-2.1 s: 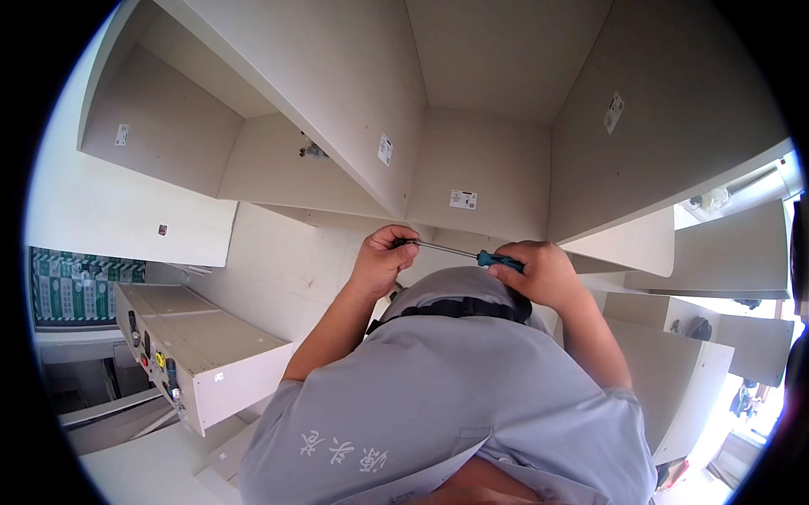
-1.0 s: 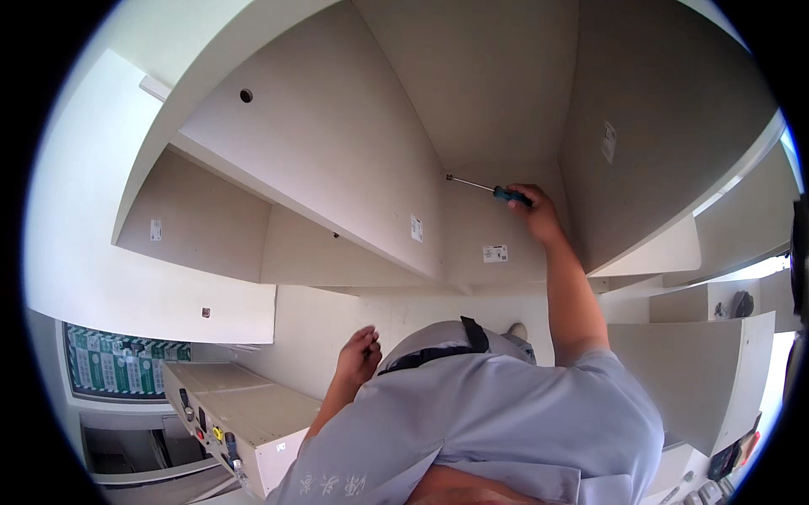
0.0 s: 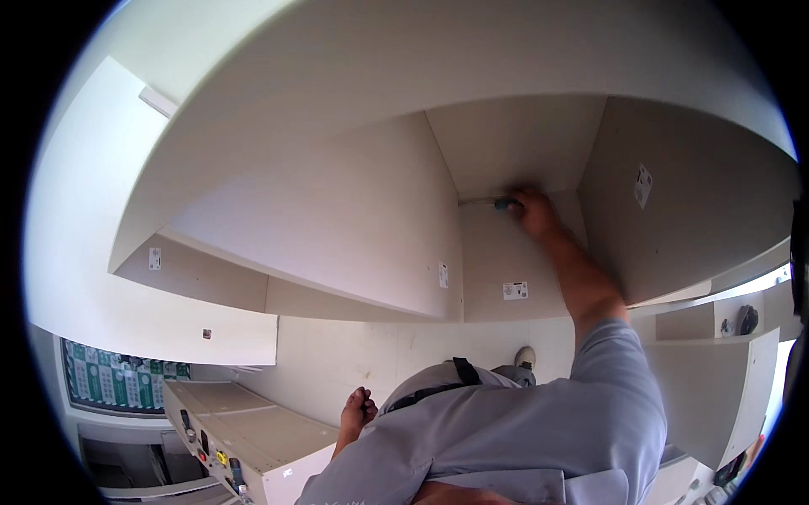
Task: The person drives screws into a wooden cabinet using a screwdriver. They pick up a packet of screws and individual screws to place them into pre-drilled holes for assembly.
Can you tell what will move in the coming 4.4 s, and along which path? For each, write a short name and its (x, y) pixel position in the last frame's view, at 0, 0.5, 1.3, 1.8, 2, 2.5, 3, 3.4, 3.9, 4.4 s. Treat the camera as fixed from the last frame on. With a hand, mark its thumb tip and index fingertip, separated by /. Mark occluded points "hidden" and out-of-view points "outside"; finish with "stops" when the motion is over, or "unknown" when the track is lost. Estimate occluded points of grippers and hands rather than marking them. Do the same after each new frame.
teal-handled screwdriver: (498, 203) (500, 205) (515, 262) (544, 338) (545, 328) (532, 173) hidden hidden hidden hidden
handful of dark screws: (365, 396) (374, 401) (431, 370) (489, 344) (489, 336) (436, 361) (377, 394) (391, 389) (427, 378) (465, 379)
round cam lock screw: hidden hidden hidden (495, 329) (494, 316) (470, 116) hidden hidden hidden hidden
left hand: (358, 390)/(362, 390) (365, 391)/(375, 391) (429, 350)/(438, 349) (487, 321)/(493, 323) (486, 312)/(493, 311) (439, 337)/(452, 338) (370, 382)/(379, 380) (389, 377)/(395, 375) (423, 363)/(430, 361) (458, 367)/(464, 363)
right hand: (511, 208)/(511, 196) (506, 214)/(510, 206) (512, 283)/(517, 272) (556, 355)/(555, 334) (560, 340)/(560, 323) (540, 198)/(552, 178) (495, 21)/(482, 7) outside (469, 3)/outside outside

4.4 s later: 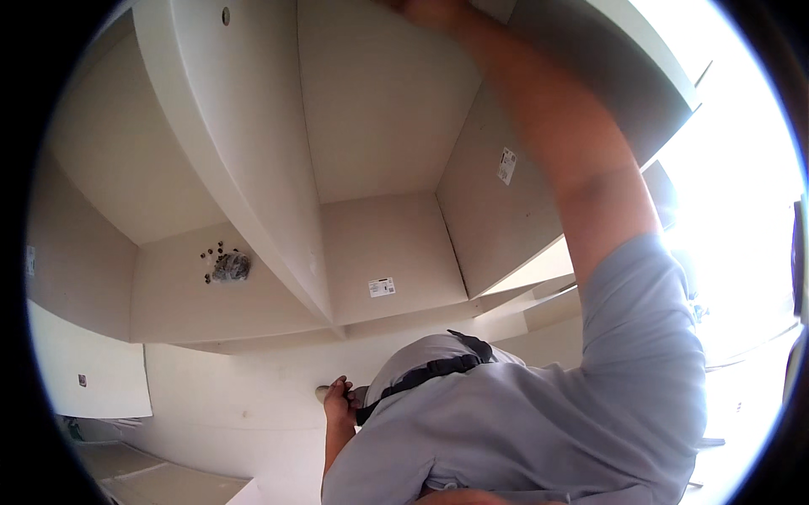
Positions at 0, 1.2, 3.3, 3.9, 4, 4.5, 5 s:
teal-handled screwdriver: hidden (417, 399) outside outside outside outside outside
handful of dark screws: (348, 394) hidden hidden hidden hidden (378, 298) (478, 226)
round cam lock screw: hidden (348, 396) (613, 46) (632, 57) (620, 51) (625, 54) (636, 52)
left hand: (337, 382)/(342, 378) (354, 409)/(358, 401) (643, 22)/(618, 28) (685, 67)/(633, 90) (512, 236)/(488, 271) (370, 282)/(382, 280) (505, 214)/(516, 196)
right hand: outside (427, 401)/(430, 393) unknown

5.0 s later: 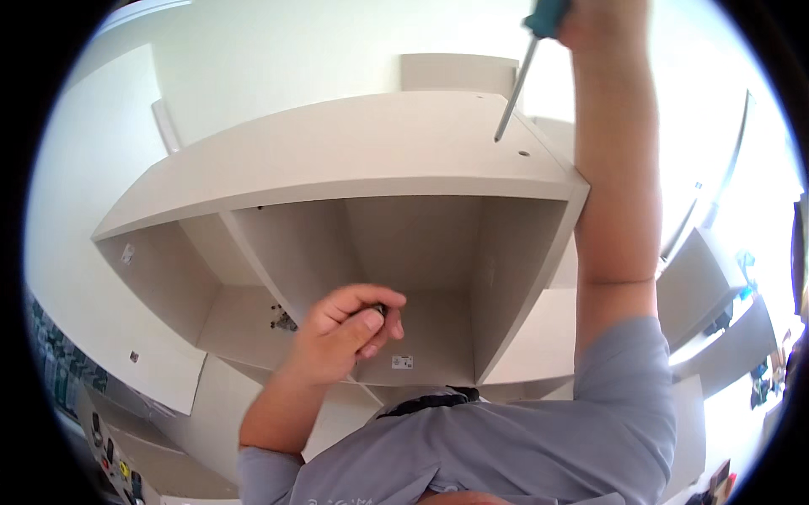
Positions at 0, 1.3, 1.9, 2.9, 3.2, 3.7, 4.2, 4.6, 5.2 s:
teal-handled screwdriver: (537, 32) (581, 4) (481, 14) (477, 43) (493, 42) (501, 44) (498, 41) (494, 78) (642, 272)
handful of dark screws: (377, 312) (438, 45) hidden hidden hidden hidden hidden hidden (182, 228)
round cam lock screw: hidden (478, 23) (454, 96) (488, 95) (487, 96) (490, 95) (489, 95) (490, 86) hidden
left hand: (395, 308)/(417, 298) (472, 36)/(491, 6) (448, 100)/(440, 100) (430, 110)/(428, 110) (410, 123)/(413, 121) (414, 120)/(417, 116) (420, 115)/(418, 114) (433, 103)/(424, 113) (258, 243)/(273, 202)
right hand: outside (673, 6)/outside outside (471, 2)/outside outside outside outside outside (691, 244)/(690, 245)

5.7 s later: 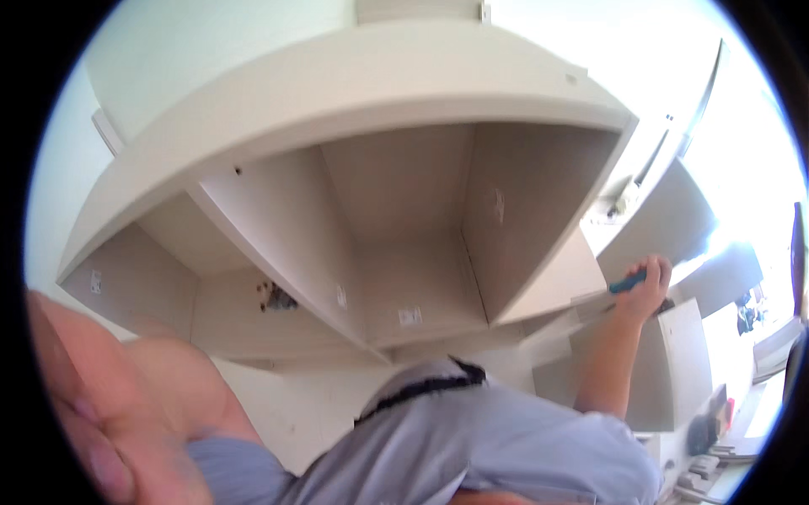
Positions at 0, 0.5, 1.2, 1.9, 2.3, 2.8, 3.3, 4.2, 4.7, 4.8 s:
teal-handled screwdriver: (614, 288) (601, 307) (582, 333) (574, 401) (521, 405) (389, 449) (285, 434) (149, 395) (144, 323) (145, 317)
handful of dark screws: hidden hidden hidden (420, 462) (397, 472) outside outside (152, 423) (139, 340) (138, 331)
round cam lock screw: hidden hidden hidden hidden hidden hidden hidden (151, 415) (141, 334) (140, 325)
left hand: (224, 399)/(214, 336) (176, 410)/(162, 365) (362, 493)/(322, 454) (414, 451)/(414, 446) (386, 461)/(395, 461) outside (268, 499)/(274, 498) (147, 414)/(151, 415) (139, 332)/(141, 332) (138, 323)/(140, 323)
right hand: (653, 259)/(654, 261) (633, 282)/(635, 272) (602, 298)/(604, 297) (572, 374)/(571, 372) (525, 380)/(528, 376) (390, 439)/(394, 431) (283, 425)/(285, 419) (153, 383)/(152, 384) (149, 322)/(150, 317) (150, 318)/(152, 312)

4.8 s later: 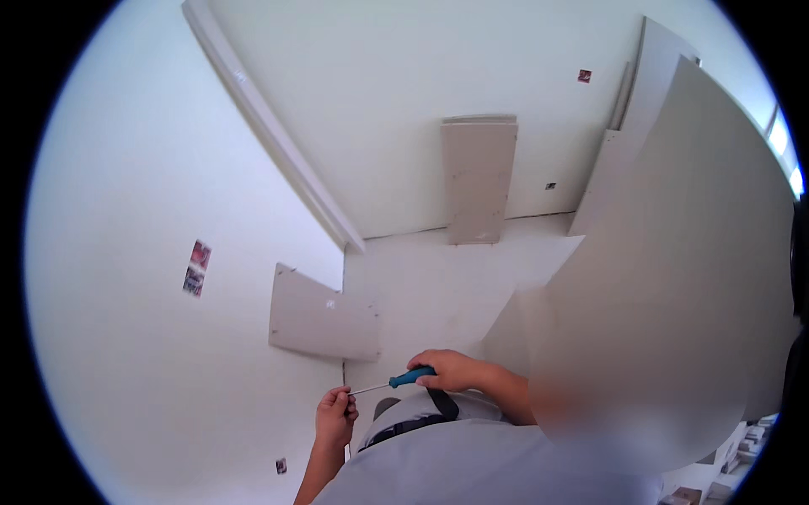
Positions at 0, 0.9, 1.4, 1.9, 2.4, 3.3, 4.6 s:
teal-handled screwdriver: (393, 383) (489, 217) (579, 222) (633, 231) (531, 258) (535, 254) (497, 283)
handful of dark screws: (348, 407) (474, 174) (538, 175) (622, 198) (626, 244) hidden hidden
round cam lock screw: (349, 394) (486, 151) (591, 196) (652, 225) (561, 266) (578, 263) (532, 298)
left hand: (342, 392)/(347, 390) (479, 181)/(488, 183) (546, 172)/(550, 176) (629, 200)/(632, 204) (630, 253)/(626, 260) (625, 270)/(618, 272) (586, 262)/(579, 263)
right hand: (421, 383)/(411, 368) (483, 227)/(497, 219) (567, 220)/(583, 222) (623, 220)/(636, 230) (536, 243)/(529, 258) (534, 236)/(527, 245) (506, 270)/(501, 282)

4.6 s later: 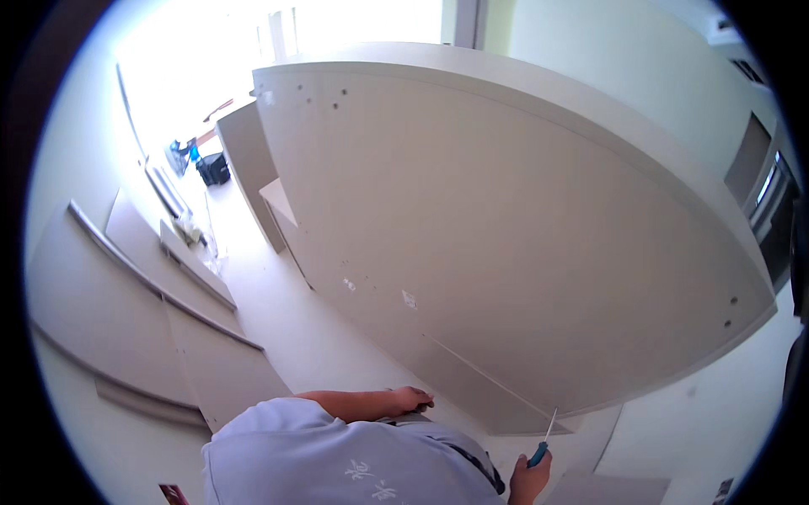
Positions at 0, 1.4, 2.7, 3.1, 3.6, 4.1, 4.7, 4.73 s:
teal-handled screwdriver: (544, 446) (505, 460) (519, 438) (517, 433) (518, 430) (522, 428) (503, 450) (505, 450)
handful of dark screws: hidden (469, 410) (514, 409) (473, 403) (413, 404) (429, 403) (472, 405) (475, 405)
round cam lock screw: hidden (496, 411) (539, 401) (546, 395) stops
left hand: (430, 399)/(429, 406) (487, 401)/(487, 409) (533, 400)/(530, 403) (486, 399)/(493, 400) (428, 397)/(433, 400) (445, 397)/(444, 400) (498, 402)/(495, 401) (498, 403)/(496, 403)
right hand: (525, 453)/(535, 446) (496, 479)/(509, 464) (515, 453)/(519, 451) (509, 448)/(516, 445) (515, 448)/(512, 440) (506, 441)/(506, 433) (494, 468)/(507, 453) (498, 469)/(511, 454)

